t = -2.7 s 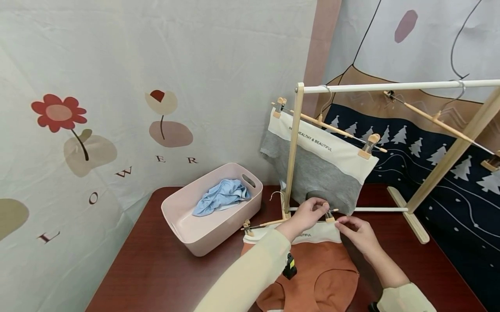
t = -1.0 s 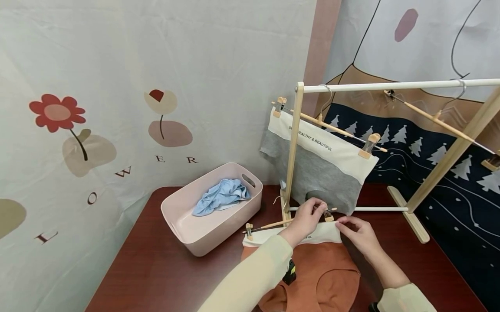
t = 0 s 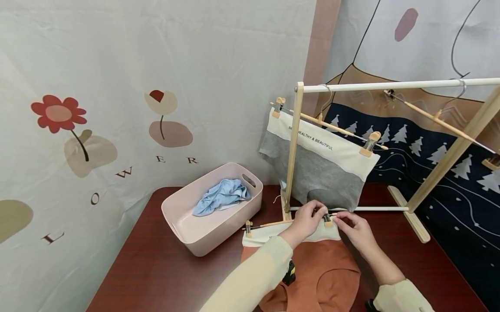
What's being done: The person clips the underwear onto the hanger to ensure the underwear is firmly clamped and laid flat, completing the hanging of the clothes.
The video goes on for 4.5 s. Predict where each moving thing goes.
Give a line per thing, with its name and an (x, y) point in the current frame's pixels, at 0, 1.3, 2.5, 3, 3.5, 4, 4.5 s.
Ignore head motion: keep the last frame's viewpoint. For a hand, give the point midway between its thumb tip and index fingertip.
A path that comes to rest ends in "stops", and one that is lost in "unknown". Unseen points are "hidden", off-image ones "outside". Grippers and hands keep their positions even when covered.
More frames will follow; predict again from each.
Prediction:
rust-orange underwear with white waistband: (309, 268) (300, 273) (298, 274) (298, 273) (292, 273) stops
wooden clip hanger: (287, 221) (294, 232) (292, 233) stops
left hand: (320, 210) (255, 236) (254, 243) (255, 236) (270, 187) (285, 155) (287, 155)
right hand: (328, 219) (331, 232) (320, 238) (318, 236) (299, 232) (288, 236) (287, 236)

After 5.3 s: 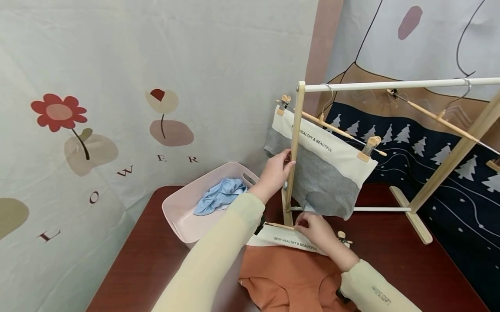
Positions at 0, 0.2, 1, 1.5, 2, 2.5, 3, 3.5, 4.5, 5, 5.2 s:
rust-orange underwear with white waistband: (293, 272) (303, 268) (365, 261) (408, 257) (432, 262) (409, 215) (395, 179) (387, 177) (386, 185) (390, 180) (390, 180)
wooden clip hanger: (295, 228) (306, 223) (369, 205) (413, 208) (434, 210) (425, 170) (399, 119) (369, 108) (379, 119) stops
left hand: (288, 156) (287, 156) (287, 156) (287, 155) (288, 156) (287, 155) (287, 156) (287, 156) (286, 157) (256, 178) (236, 190)
right hand: (290, 227) (299, 223) (361, 204) (405, 205) (432, 208) (421, 167) (393, 113) (363, 103) (373, 116) (385, 109) (400, 100)

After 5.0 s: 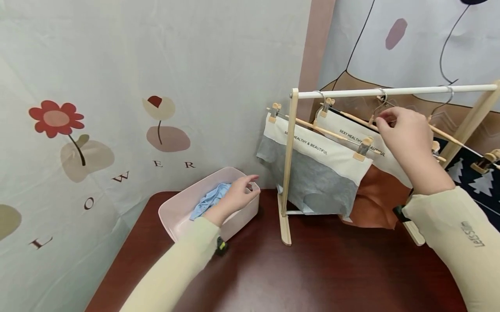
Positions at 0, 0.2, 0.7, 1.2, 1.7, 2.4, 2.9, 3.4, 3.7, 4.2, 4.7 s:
left hand: (252, 183) (232, 195) (213, 231) (211, 232) (208, 238) stops
right hand: (374, 115) (388, 107) (327, 145) (262, 190) (231, 192) (218, 199) (218, 200) (220, 201) (219, 198) (224, 186) (223, 209)

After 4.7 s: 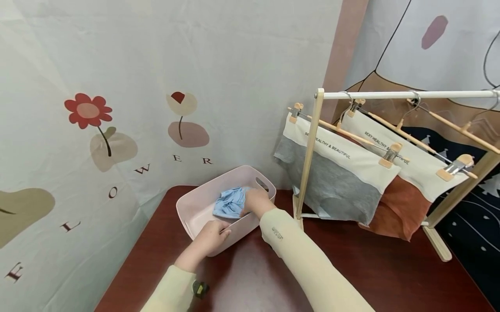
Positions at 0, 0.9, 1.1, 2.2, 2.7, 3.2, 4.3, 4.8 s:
light blue underwear: (231, 203) (242, 195) (248, 183) (308, 226) (294, 252) (297, 254) (301, 251) (291, 252)
left hand: (224, 234) (224, 234) (225, 233) (225, 232) (225, 233) (227, 221) (292, 270) (261, 239)
right hand: (238, 207) (242, 179) (251, 162) (316, 203) (295, 246) (306, 244) (313, 244) (315, 236)

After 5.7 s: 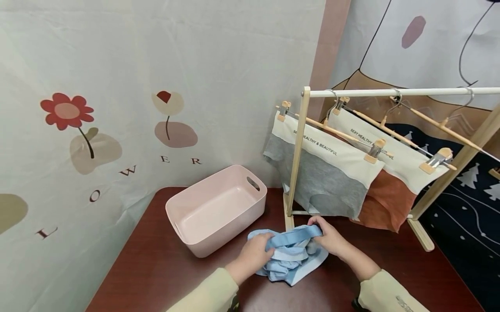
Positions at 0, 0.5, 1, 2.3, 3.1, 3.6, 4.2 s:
light blue underwear: (291, 253) (284, 240) (291, 231) (282, 243) (288, 259) (295, 249) (287, 231)
left hand: (267, 242) (239, 212) (231, 199) (232, 207) (260, 225) (244, 233) (225, 212)
right hand: (307, 232) (320, 228) (332, 211) (332, 255) (264, 237) (293, 216) (334, 201)

